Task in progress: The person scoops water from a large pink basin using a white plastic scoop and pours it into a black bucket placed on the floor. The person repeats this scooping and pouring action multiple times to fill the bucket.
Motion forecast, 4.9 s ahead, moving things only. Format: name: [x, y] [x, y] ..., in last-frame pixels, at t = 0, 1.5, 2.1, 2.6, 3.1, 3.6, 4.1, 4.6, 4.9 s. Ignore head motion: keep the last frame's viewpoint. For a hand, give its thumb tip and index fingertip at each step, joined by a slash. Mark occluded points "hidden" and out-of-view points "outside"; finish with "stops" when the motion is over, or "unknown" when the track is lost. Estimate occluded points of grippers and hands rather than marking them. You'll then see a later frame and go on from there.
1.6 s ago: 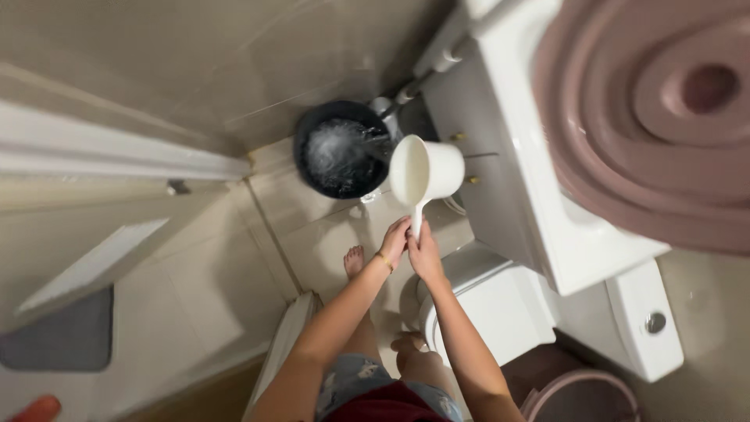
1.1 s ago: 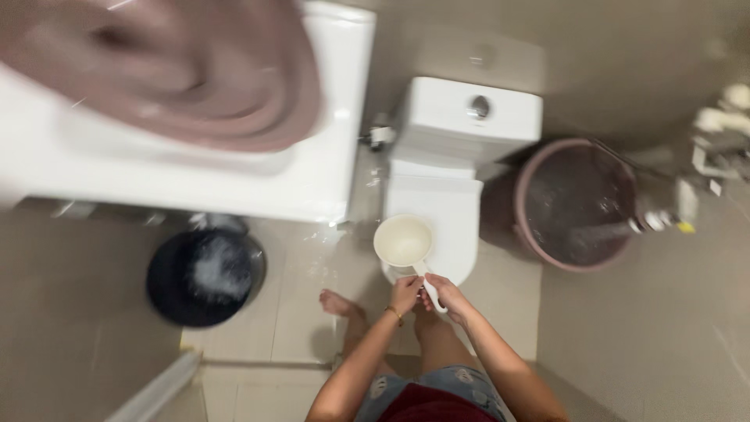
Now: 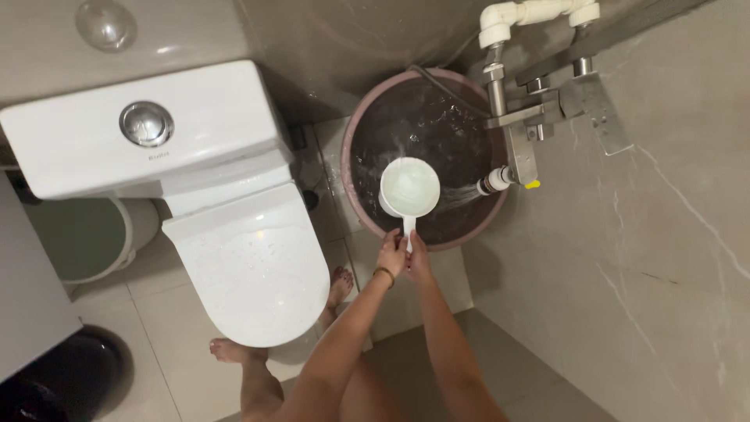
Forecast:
white plastic scoop: [410, 189] outside outside outside [335, 256] [418, 198] [412, 191] [365, 249] [203, 349]
left hand: [404, 236]/[401, 233] outside outside outside [340, 313]/[351, 303] [402, 233]/[410, 232] [409, 249]/[405, 240] [366, 336]/[372, 316] [245, 413]/[258, 400]
right hand: [414, 228]/[402, 231] outside outside outside [337, 308]/[336, 307] [402, 223]/[407, 228] [418, 238]/[399, 241] [391, 315]/[374, 326] [257, 411]/outside

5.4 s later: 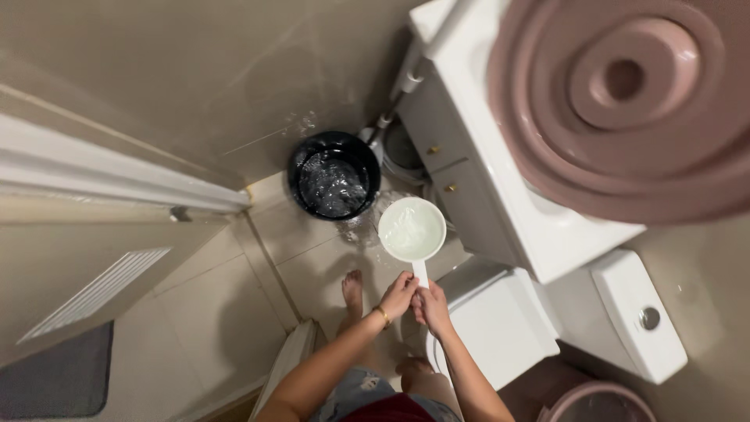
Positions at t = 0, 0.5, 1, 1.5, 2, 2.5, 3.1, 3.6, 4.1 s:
white plastic scoop: [412, 231] [395, 179] [404, 217] [546, 380] outside outside outside [451, 291] [391, 202]
left hand: [417, 280]/[417, 279] [388, 230]/[396, 230] [406, 260]/[411, 261] [520, 410]/[517, 409] outside outside outside [449, 341]/[447, 334] [388, 244]/[393, 246]
right hand: [421, 286]/[413, 287] [386, 232]/[393, 233] [409, 262]/[403, 257] [528, 418]/[524, 412] outside outside outside [454, 349]/[445, 342] [386, 248]/[393, 249]

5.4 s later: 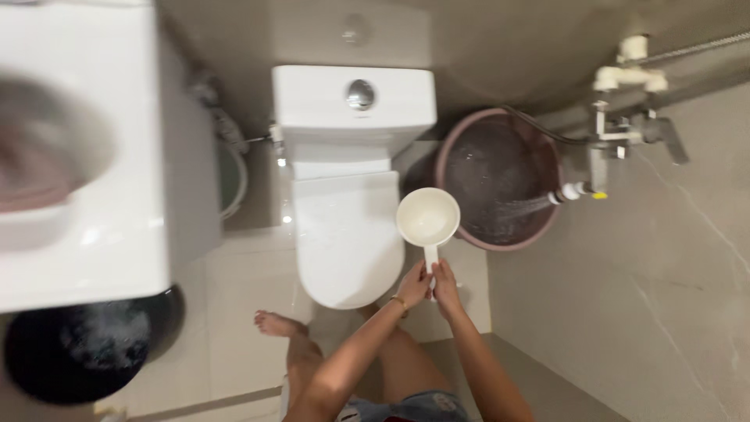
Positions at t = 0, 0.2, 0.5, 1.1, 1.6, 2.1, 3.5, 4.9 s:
white plastic scoop: [428, 218] [497, 214] [489, 206] [489, 197] [414, 233] [193, 318] [281, 266] [494, 205]
left hand: [430, 273]/[427, 261] [482, 252]/[481, 239] [476, 248]/[473, 231] [482, 241]/[478, 227] [427, 285]/[427, 281] [241, 343]/[246, 335] [316, 310]/[315, 300] [487, 247]/[482, 244]
right hand: [434, 262]/[427, 263] [487, 238]/[487, 242] [476, 223]/[479, 231] [492, 237]/[478, 240] [439, 280]/[426, 295] [248, 348]/[248, 351] [313, 299]/[306, 314] [498, 245]/[478, 248]

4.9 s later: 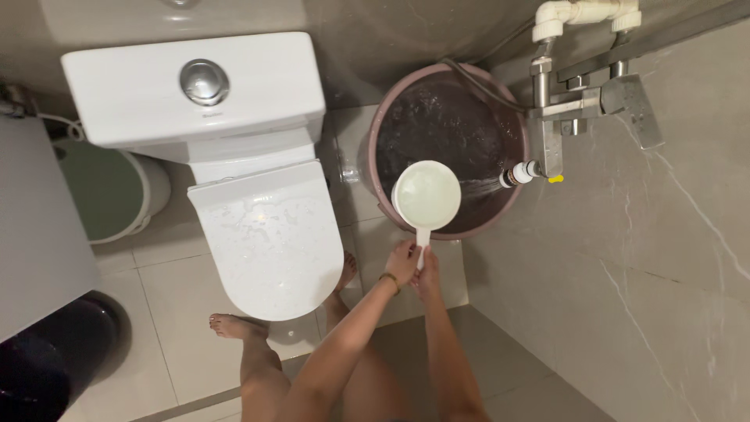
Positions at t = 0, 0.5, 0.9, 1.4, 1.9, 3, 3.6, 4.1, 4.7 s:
white plastic scoop: [427, 197] [308, 259] [85, 365] outside outside [469, 200] [429, 180] [380, 223] [93, 377]
left hand: [419, 249]/[416, 244] [324, 329]/[328, 320] [142, 394]/[158, 387] [36, 393]/[50, 380] outside [437, 257]/[434, 244] [422, 234]/[415, 223] [386, 283]/[389, 275] [144, 402]/[159, 395]
right hand: [430, 248]/[408, 250] [344, 313]/[335, 331] [145, 401]/[152, 410] outside/[10, 417] outside [445, 226]/[452, 225] [437, 222]/[423, 231] [406, 281]/[390, 297] [156, 406]/[165, 412]

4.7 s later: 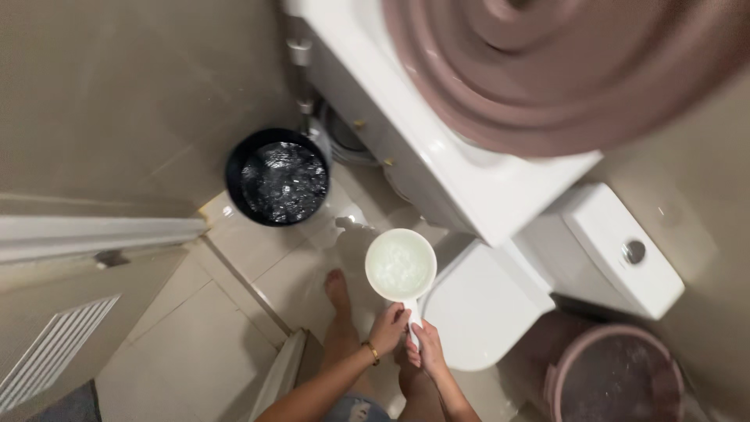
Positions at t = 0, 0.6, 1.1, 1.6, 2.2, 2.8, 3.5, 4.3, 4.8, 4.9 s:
white plastic scoop: [401, 266] [325, 184] [338, 172] [477, 287] [601, 417] [620, 395] [527, 328] [337, 184] [337, 168] [355, 184]
left hand: [408, 311]/[407, 314] [331, 224]/[339, 224] [339, 222]/[350, 218] [466, 332]/[464, 329] outside outside/[580, 412] [519, 375]/[514, 368] [339, 224]/[347, 222] [342, 219]/[352, 216] [353, 231]/[363, 228]
right hand: [417, 323]/[408, 329] [327, 235]/[336, 233] [332, 231]/[335, 224] [483, 334]/[470, 334] [571, 416]/[575, 418] outside [527, 382]/[506, 381] [338, 235]/[345, 231] [341, 232]/[345, 216] [355, 240]/[356, 233]

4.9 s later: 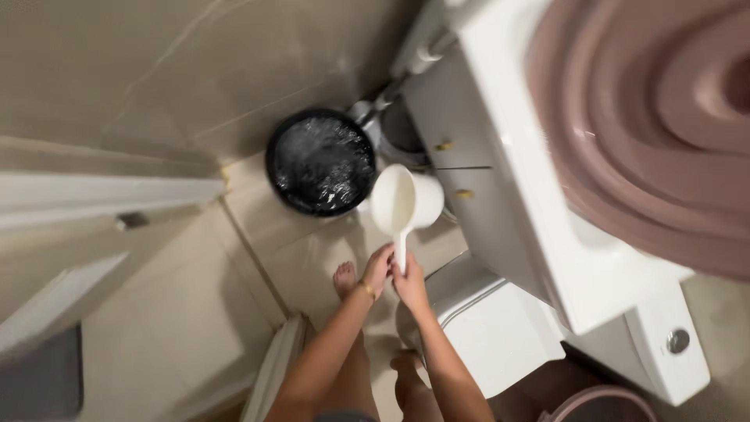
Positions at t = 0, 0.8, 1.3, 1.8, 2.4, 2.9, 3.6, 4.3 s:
white plastic scoop: [405, 202] outside outside outside [543, 397] [402, 258] [373, 173] [503, 342]
left hand: [391, 249]/[400, 248] outside outside outside outside [412, 304]/[412, 302] [374, 233]/[381, 222] [479, 383]/[477, 374]
right hand: [395, 263]/[396, 254] outside outside outside outside [416, 314]/[408, 313] [371, 246]/[378, 239] [502, 399]/[492, 393]

